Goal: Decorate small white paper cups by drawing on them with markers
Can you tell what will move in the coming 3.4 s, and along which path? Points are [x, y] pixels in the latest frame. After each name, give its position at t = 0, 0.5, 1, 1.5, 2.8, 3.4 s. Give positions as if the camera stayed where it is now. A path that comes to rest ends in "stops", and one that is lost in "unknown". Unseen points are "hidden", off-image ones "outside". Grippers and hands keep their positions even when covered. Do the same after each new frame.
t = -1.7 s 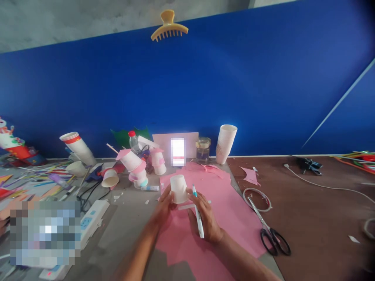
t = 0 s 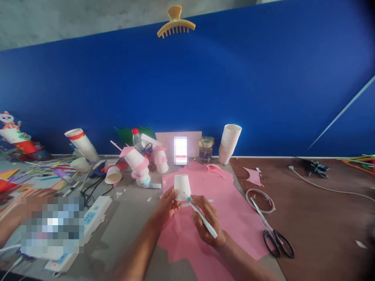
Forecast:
white marker with teal tip: [203, 217] [202, 218] [202, 217] [202, 220] [203, 213] [204, 209]

